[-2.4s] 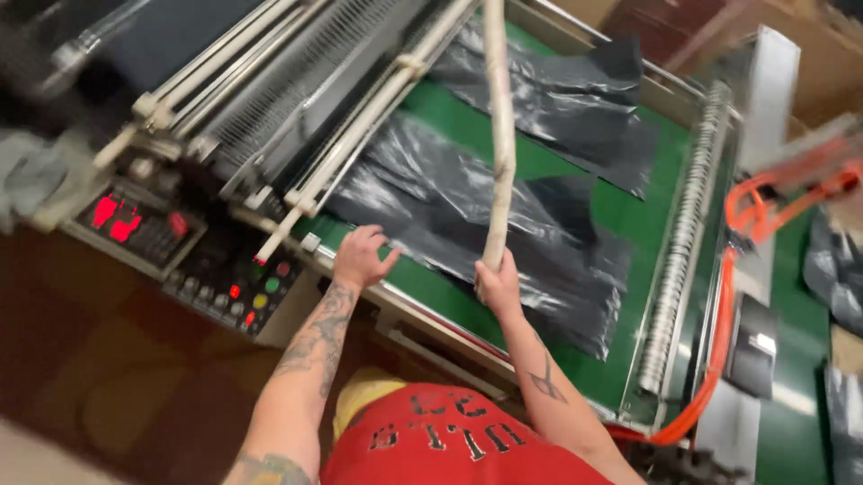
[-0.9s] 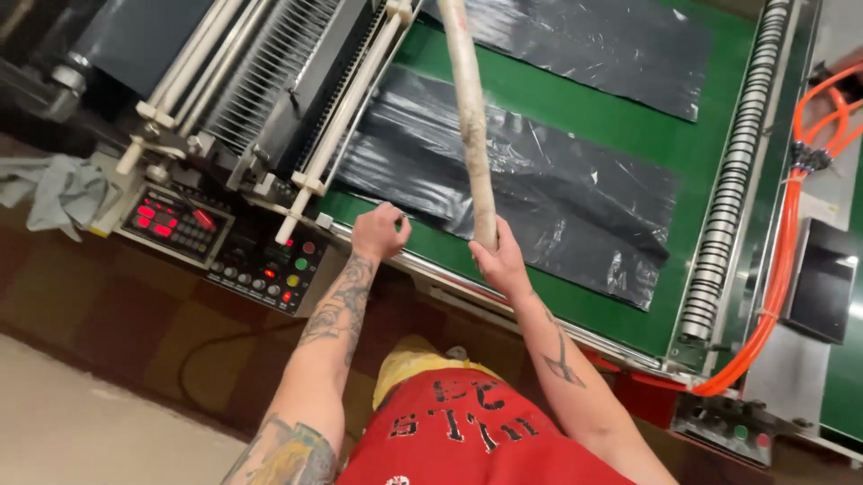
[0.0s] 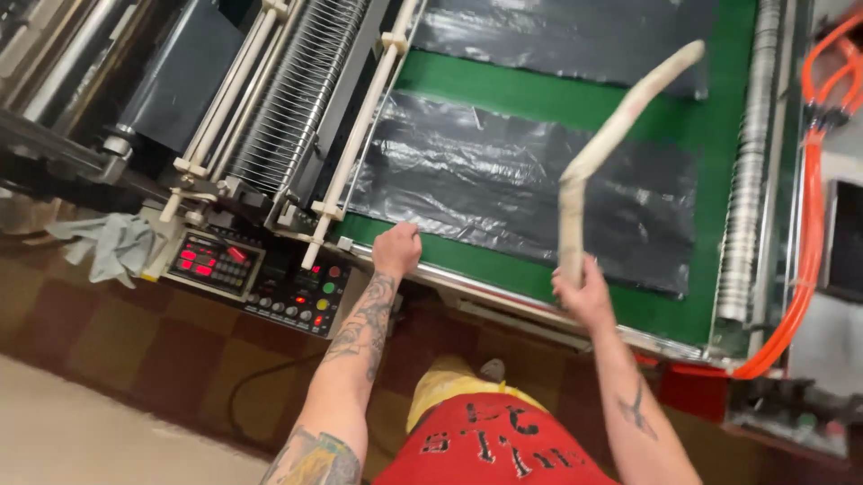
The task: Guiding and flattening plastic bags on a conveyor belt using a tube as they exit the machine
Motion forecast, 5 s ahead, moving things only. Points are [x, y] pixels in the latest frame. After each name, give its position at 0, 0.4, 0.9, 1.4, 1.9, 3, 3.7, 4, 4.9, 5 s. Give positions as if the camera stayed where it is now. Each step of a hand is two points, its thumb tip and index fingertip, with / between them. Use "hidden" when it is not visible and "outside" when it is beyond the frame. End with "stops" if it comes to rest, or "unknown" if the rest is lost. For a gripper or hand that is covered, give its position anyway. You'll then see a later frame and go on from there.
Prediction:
long bent white tube: [593, 154] [495, 121] [507, 121] [665, 167] [570, 128] [677, 163] [541, 129] [466, 121] [650, 165] [612, 159]
left hand: [416, 237]/[415, 239] [416, 236]/[416, 240] [415, 240]/[415, 244] [418, 237]/[418, 242] [415, 232]/[415, 238] [409, 235]/[409, 238] [465, 283]/[422, 281] [463, 282]/[423, 283] [471, 286]/[427, 269] [472, 285]/[428, 269]
right hand: [559, 280]/[572, 258] [517, 271]/[526, 239] [513, 256]/[527, 231] [599, 265]/[622, 258] [545, 268]/[567, 241] [603, 266]/[627, 262] [543, 274]/[562, 243] [502, 263]/[509, 232] [598, 271]/[621, 261] [581, 278]/[604, 257]

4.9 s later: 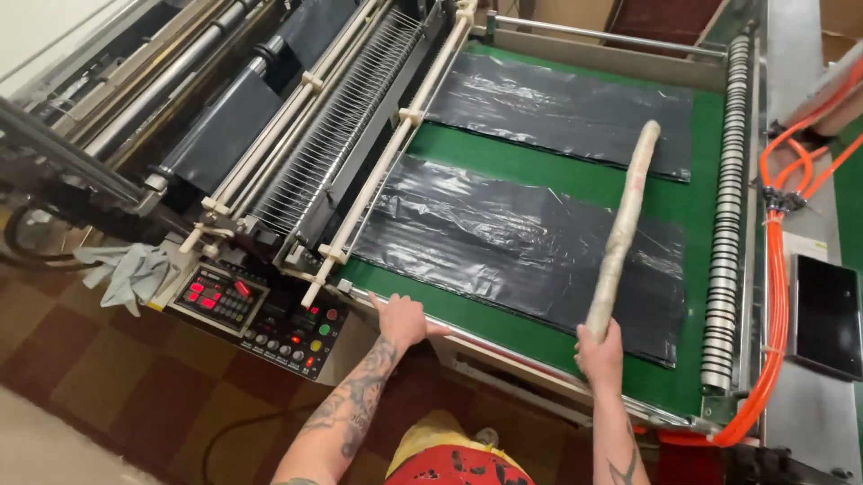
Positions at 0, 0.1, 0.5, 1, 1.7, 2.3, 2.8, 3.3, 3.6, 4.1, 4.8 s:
long bent white tube: [623, 229] [588, 221] [490, 183] [489, 200] [615, 233] [469, 179] [527, 155] [571, 213] [556, 182] [456, 157] [659, 269]
left hand: [454, 330]/[415, 313] [456, 330]/[416, 314] [448, 334]/[418, 317] [444, 334]/[412, 317] [450, 332]/[413, 321] [444, 329]/[402, 324] [430, 312]/[405, 309] [429, 306]/[408, 304] [434, 313]/[414, 307] [457, 325]/[425, 312] [448, 330]/[418, 324]
right hand: [579, 325]/[601, 317] [560, 330]/[584, 312] [497, 325]/[514, 292] [492, 306]/[509, 285] [569, 325]/[582, 316] [485, 310]/[499, 282] [511, 273]/[532, 267] [524, 306]/[535, 305] [500, 275]/[518, 263] [464, 255]/[476, 227] [600, 321]/[620, 326]

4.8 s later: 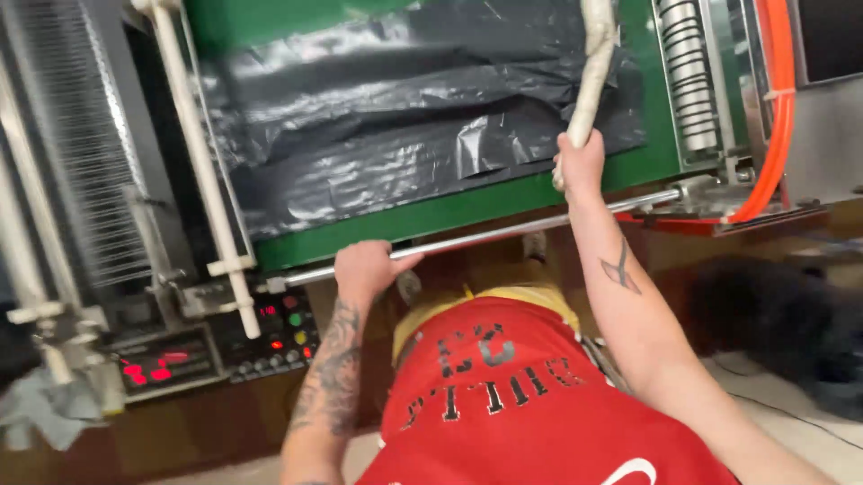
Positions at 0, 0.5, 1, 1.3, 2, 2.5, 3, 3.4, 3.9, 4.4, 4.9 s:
long bent white tube: [600, 34] outside [198, 32] [357, 8] [404, 24] [198, 69] [266, 129] [262, 154] [199, 143] [217, 87] [264, 101]
left hand: [422, 258]/[387, 267] [408, 258]/[375, 253] [388, 243]/[364, 257] [379, 242]/[362, 259] [362, 240]/[355, 253] [339, 246]/[340, 266] [334, 234]/[348, 243] [337, 203]/[325, 194] [337, 235]/[326, 212] [404, 210]/[390, 208] [343, 220]/[338, 239]
right hand: [560, 136]/[580, 126] [462, 173]/[474, 127] [366, 198]/[361, 155] [415, 151]/[427, 117] [462, 190]/[464, 163] [376, 230]/[365, 198] [402, 254]/[377, 229] [435, 298]/[417, 252] [453, 287]/[454, 272] [449, 246]/[452, 233] [344, 155]/[357, 172]

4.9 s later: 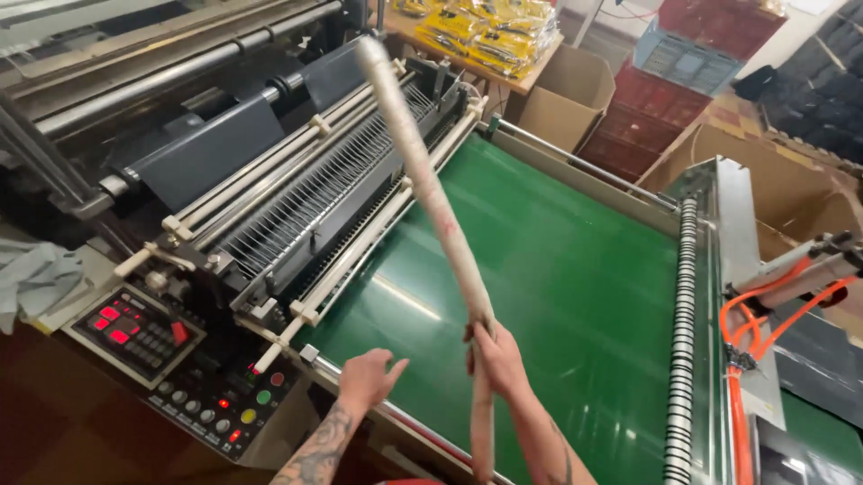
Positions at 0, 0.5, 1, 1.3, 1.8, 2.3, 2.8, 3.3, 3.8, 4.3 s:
long bent white tube: [465, 269] [565, 313] [590, 346] [566, 326] [494, 280] [443, 225] [579, 329] [580, 330] [450, 254] [504, 267]
left hand: [412, 359]/[392, 368] [398, 365]/[382, 377] [400, 357]/[387, 367] [400, 364]/[384, 370] [386, 397]/[362, 384] [376, 409]/[353, 385] [378, 407]/[356, 387] [370, 405]/[352, 387] [364, 404]/[348, 380] [368, 397]/[351, 373]
right hand: [474, 324]/[470, 338] [549, 324]/[537, 330] [547, 438]/[541, 442] [522, 410]/[518, 403] [439, 395]/[449, 370] [423, 357]/[433, 335] [530, 437]/[546, 424] [545, 443]/[563, 426] [453, 394]/[463, 365] [482, 391]/[498, 377]

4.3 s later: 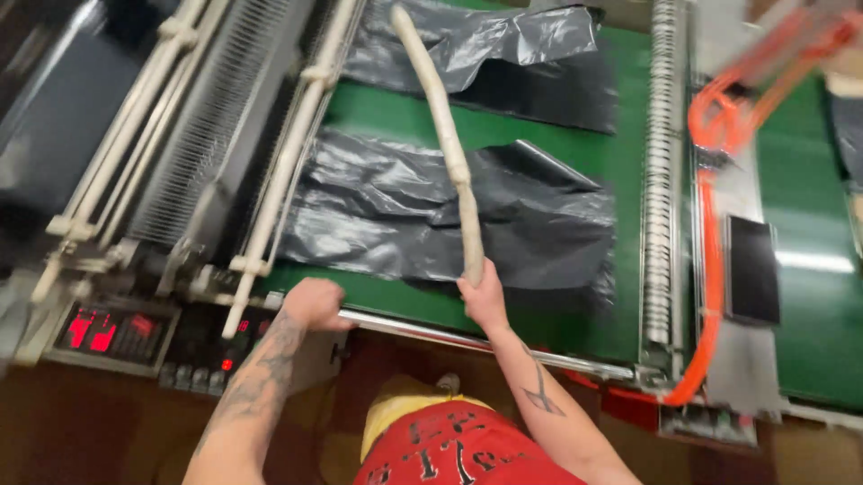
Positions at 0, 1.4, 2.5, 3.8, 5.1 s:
long bent white tube: [449, 145] [426, 152] [507, 163] [593, 193] [495, 158]
right hand: [463, 280]/[477, 261] [451, 308]/[457, 282] [494, 305]/[515, 278] [548, 285]/[557, 278] [481, 281]/[497, 266]

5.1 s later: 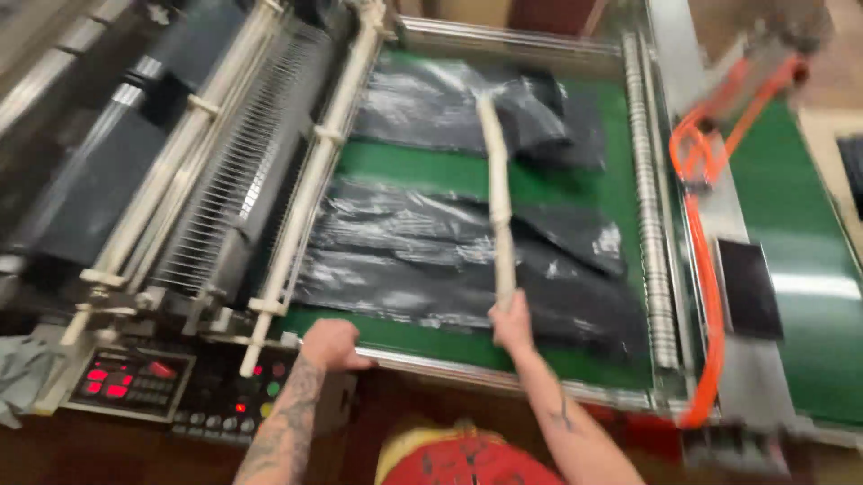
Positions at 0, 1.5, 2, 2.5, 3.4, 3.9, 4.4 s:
long bent white tube: [499, 193] [397, 186] [602, 227] [457, 233] [508, 200] [538, 193] [358, 196]
right hand: [493, 309]/[507, 294] [425, 308]/[431, 287] [557, 331]/[569, 323] [507, 363]/[507, 325] [500, 311]/[514, 301] [501, 319]/[518, 294] [375, 318]/[383, 299]

